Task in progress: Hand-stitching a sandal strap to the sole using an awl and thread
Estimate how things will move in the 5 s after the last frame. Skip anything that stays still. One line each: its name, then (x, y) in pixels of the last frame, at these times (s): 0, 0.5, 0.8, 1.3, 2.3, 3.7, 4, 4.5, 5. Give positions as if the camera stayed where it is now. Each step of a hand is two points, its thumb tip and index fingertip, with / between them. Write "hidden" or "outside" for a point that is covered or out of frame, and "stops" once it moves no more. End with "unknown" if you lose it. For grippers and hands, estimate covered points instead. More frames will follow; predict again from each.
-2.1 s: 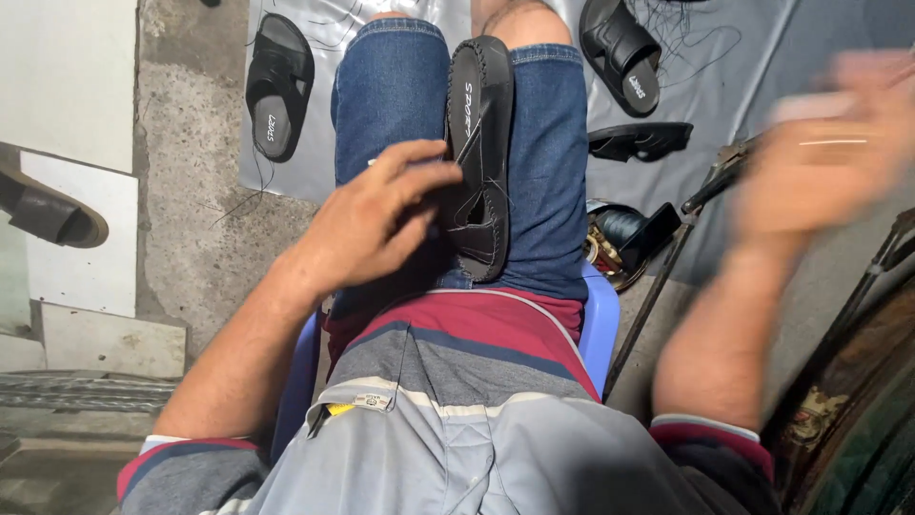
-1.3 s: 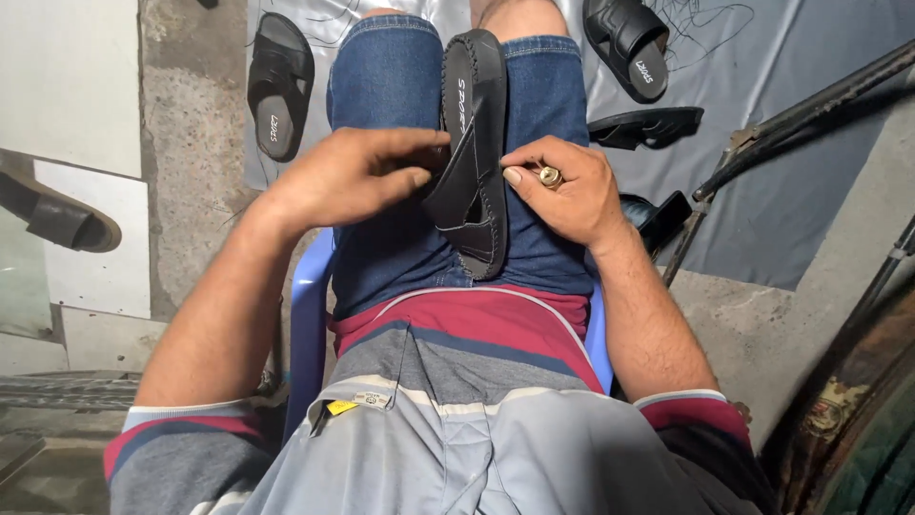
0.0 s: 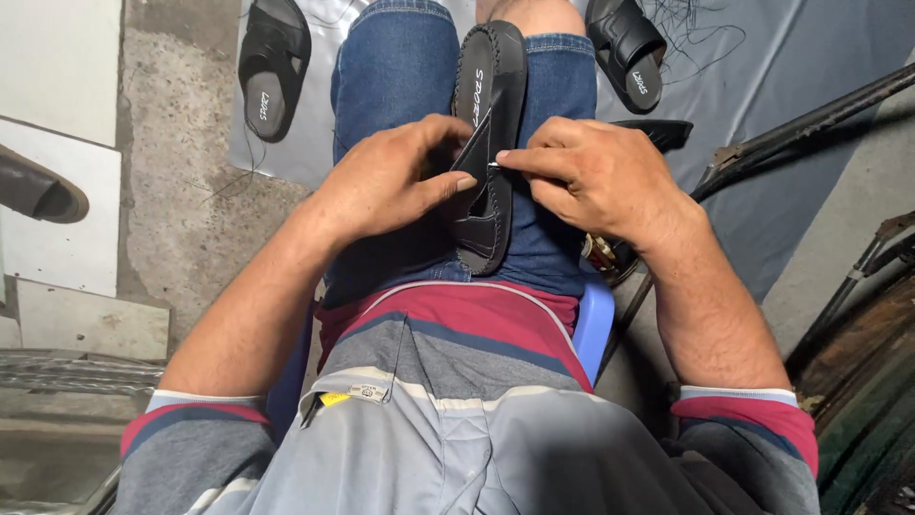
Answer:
brass-handled stitching awl: (503, 164) (502, 163) (502, 162) (501, 160) (503, 162) hidden (563, 167) (539, 185) (857, 165)
black stitching thread: hidden hidden hidden hidden hidden (535, 169) (509, 165) (499, 171) (447, 141)
left hand: (468, 183)/(469, 135) (486, 185)/(486, 177) (492, 189)/(493, 178) (401, 194)/(401, 191) (445, 184)/(461, 114) (509, 171)/(513, 158) (494, 167)/(499, 160) (491, 202)/(494, 195) (451, 172)/(463, 110)
right hand: (530, 172)/(507, 161) (527, 182)/(505, 168) (502, 177)/(508, 170) (508, 176)/(501, 162) (533, 187)/(504, 163) (591, 192)/(555, 152) (524, 162)/(518, 160) (527, 190)/(530, 179) (859, 120)/(886, 78)

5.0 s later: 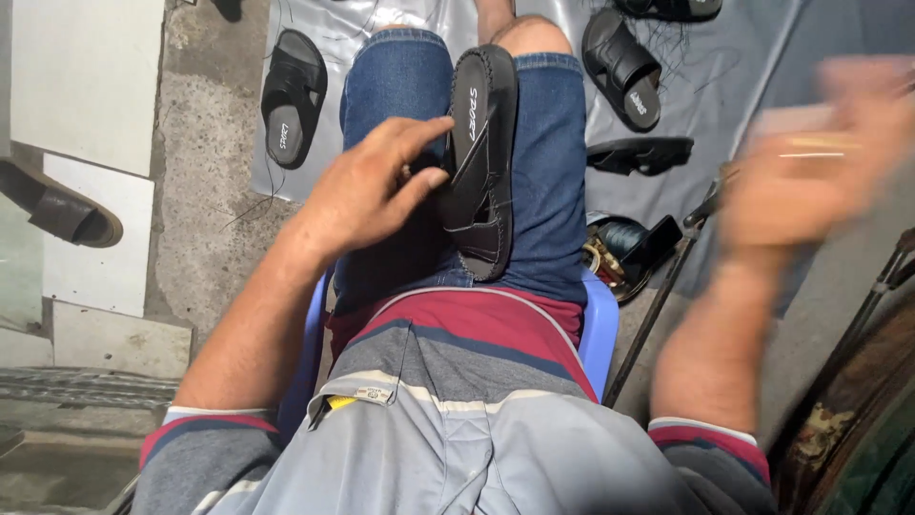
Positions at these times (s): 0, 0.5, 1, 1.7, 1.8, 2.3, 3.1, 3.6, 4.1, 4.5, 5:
black cross-strap sandal: (482, 163) (487, 154) (486, 142) (492, 130) (497, 134) (483, 140) (477, 139) (468, 131) (463, 128) (472, 130) (475, 128)
brass-handled stitching awl: (815, 153) (542, 168) (540, 169) (554, 152) (521, 154) (501, 152) hidden hidden hidden (486, 157) hidden
black stitching thread: (434, 148) (329, 90) (491, 158) hidden hidden hidden hidden hidden hidden hidden (456, 146)
left hand: (439, 176)/(449, 120) (304, 91)/(327, 136) (461, 154)/(471, 137) (437, 138)/(437, 103) (480, 172)/(483, 115) (464, 168)/(460, 162) (496, 191)/(502, 181) (481, 186)/(490, 177) (472, 187)/(481, 176) (470, 179)/(479, 167) (450, 156)/(461, 149)
right hand: (812, 111)/(829, 71) (510, 155)/(512, 150) (512, 153)/(506, 146) (574, 167)/(548, 138) (548, 169)/(520, 147) (529, 159)/(505, 151) (526, 176)/(503, 158) (515, 163)/(494, 154) (508, 164)/(491, 156) (503, 159)/(495, 147) (508, 161)/(496, 151)

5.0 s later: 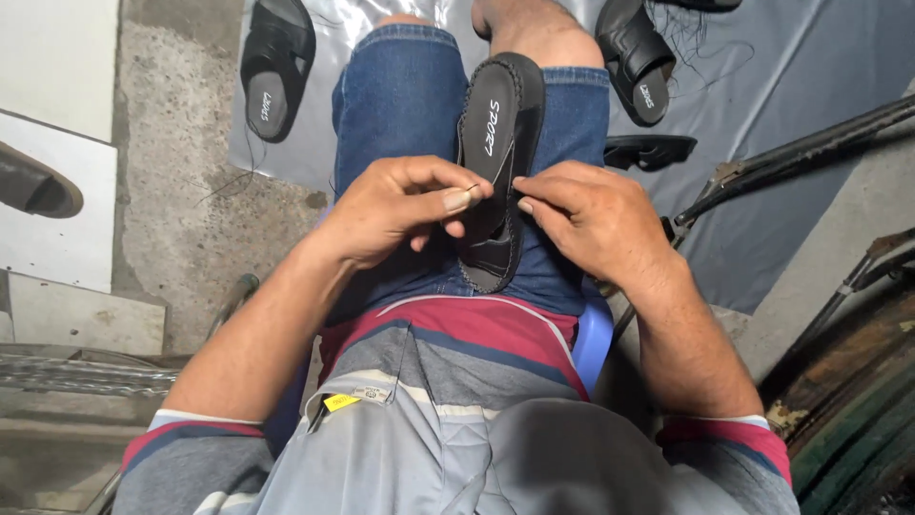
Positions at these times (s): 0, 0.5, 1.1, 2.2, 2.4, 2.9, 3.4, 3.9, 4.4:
black cross-strap sandal: (497, 169) (501, 180) (512, 166) (510, 210) (507, 219) (490, 201) (495, 194) (510, 189) (509, 186)
brass-handled stitching awl: hidden hidden (609, 226) outside outside (632, 222) (604, 219) (576, 216) (588, 212)
black stitching thread: (475, 187) (510, 196) (548, 206) hidden hidden hidden hidden (525, 222) (467, 182)
left hand: (468, 199)/(480, 189) (474, 205)/(534, 157) (524, 205)/(531, 196) (499, 259)/(511, 251) (500, 272)/(511, 262) (479, 248)/(488, 238) (475, 232)/(484, 225) (487, 227)/(511, 194) (387, 192)/(396, 217)
right hand: (526, 199)/(515, 186) (533, 209)/(516, 188) (591, 243)/(576, 196) outside outside (597, 216)/(614, 177) (525, 232)/(526, 198) (545, 210)/(547, 202) (564, 195)/(565, 193)

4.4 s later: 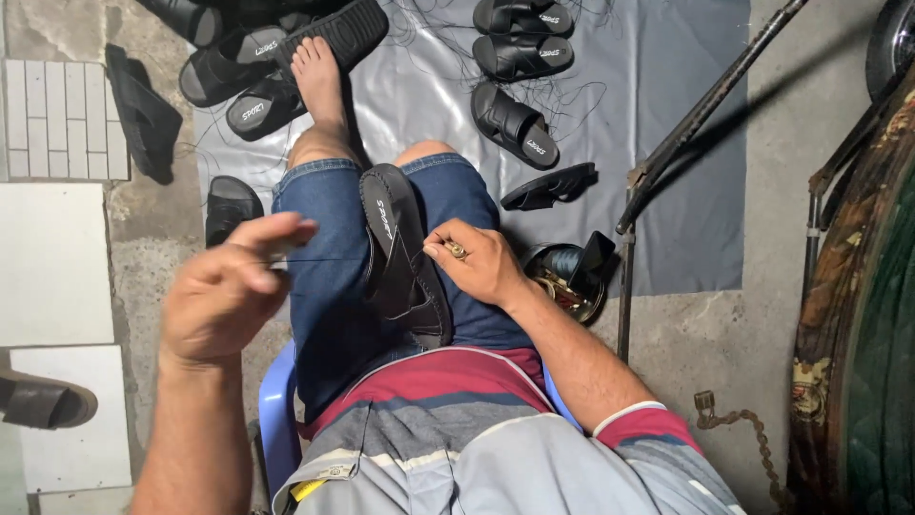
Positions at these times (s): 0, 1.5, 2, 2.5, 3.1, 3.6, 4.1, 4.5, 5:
brass-handled stitching awl: (455, 249) (458, 239) (452, 229) (456, 230) (456, 247) (448, 229) (397, 247) stops
left hand: (245, 281)/(265, 297) (329, 251)/(351, 220) (377, 256)/(368, 238) (381, 263)/(376, 254) (382, 263)/(377, 258) (367, 274)/(368, 262) (374, 269)/(373, 262) (376, 271)/(377, 264) (401, 270)/(401, 259)
right hand: (430, 244)/(430, 242) (429, 238)/(425, 231) (424, 229)/(420, 224) (427, 229)/(425, 224) (430, 253)/(425, 243) (459, 233)/(437, 222) (416, 244)/(402, 244) (422, 249)/(402, 247) (405, 259)/(403, 251)

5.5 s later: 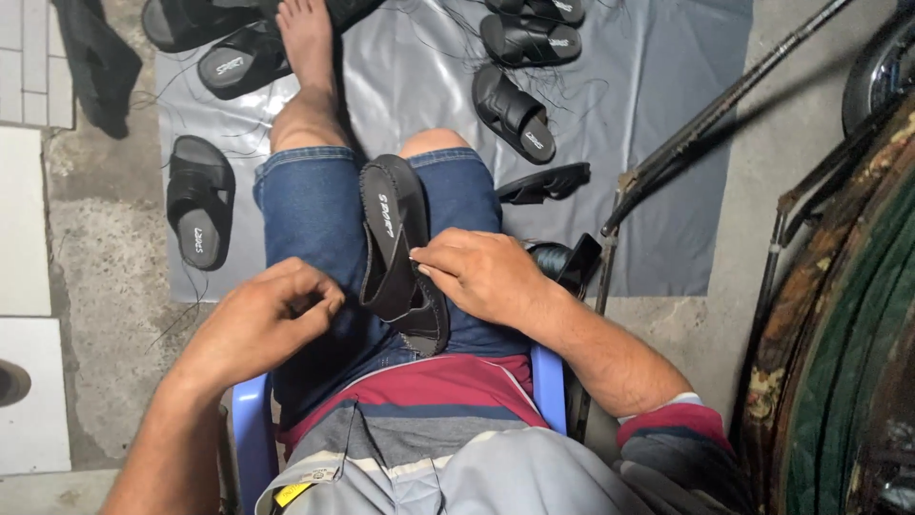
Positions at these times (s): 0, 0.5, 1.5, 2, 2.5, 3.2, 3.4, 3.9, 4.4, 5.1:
brass-handled stitching awl: (416, 257) (419, 254) (426, 246) (473, 258) (468, 243) (455, 261) (611, 222) (463, 263) (455, 250) (474, 264)
left hand: (333, 311)/(339, 300) (371, 263)/(368, 248) (371, 279)/(400, 246) (418, 267)/(418, 253) (417, 266)/(419, 258) (399, 290)/(404, 284) (397, 294)/(402, 287) (355, 279)/(371, 255) (328, 266)/(354, 242) (329, 258)/(337, 254)
right hand: (422, 266)/(413, 258) (423, 268)/(412, 258) (463, 265)/(432, 244) (484, 257)/(451, 233) (434, 247)/(427, 234) (440, 271)/(440, 264) (640, 177)/(643, 176) (443, 257)/(432, 249) (425, 249)/(415, 241) (447, 272)/(438, 262)

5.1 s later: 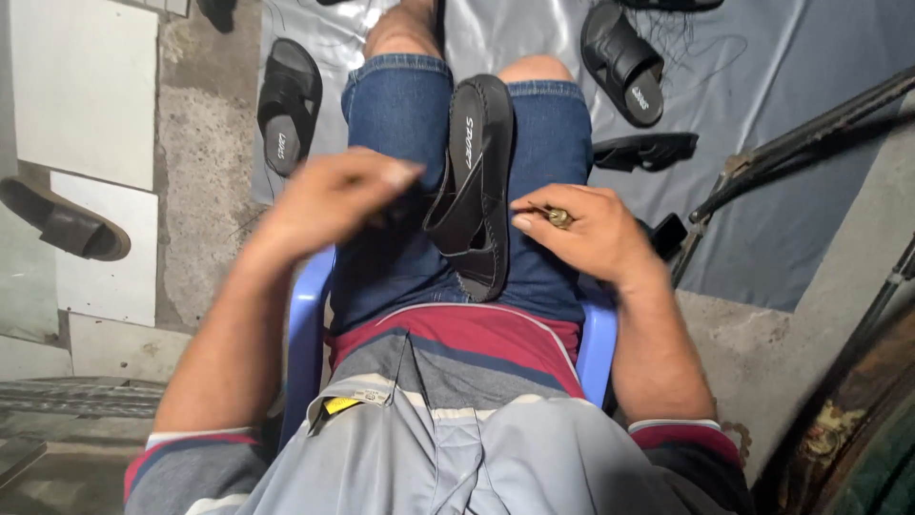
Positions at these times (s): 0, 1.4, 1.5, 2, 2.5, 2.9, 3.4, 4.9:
black cross-strap sandal: (476, 186) (476, 182) (477, 181) (477, 181) (475, 173) (467, 165) (464, 163) (484, 191)
brass-handled stitching awl: (553, 215) (491, 188) (492, 187) (491, 188) hidden hidden hidden (504, 199)
left hand: (406, 177)/(413, 175) (458, 201)/(456, 197) (458, 201)/(456, 197) (458, 198)/(456, 196) (490, 221)/(495, 206) (481, 215)/(486, 213) (474, 220)/(484, 207) (450, 207)/(496, 171)
right hand: (522, 217)/(515, 205) (523, 192)/(493, 184) (525, 193)/(493, 184) (525, 192)/(492, 182) (524, 209)/(497, 188) (521, 200)/(497, 186) (507, 190)/(489, 188) (551, 224)/(511, 194)

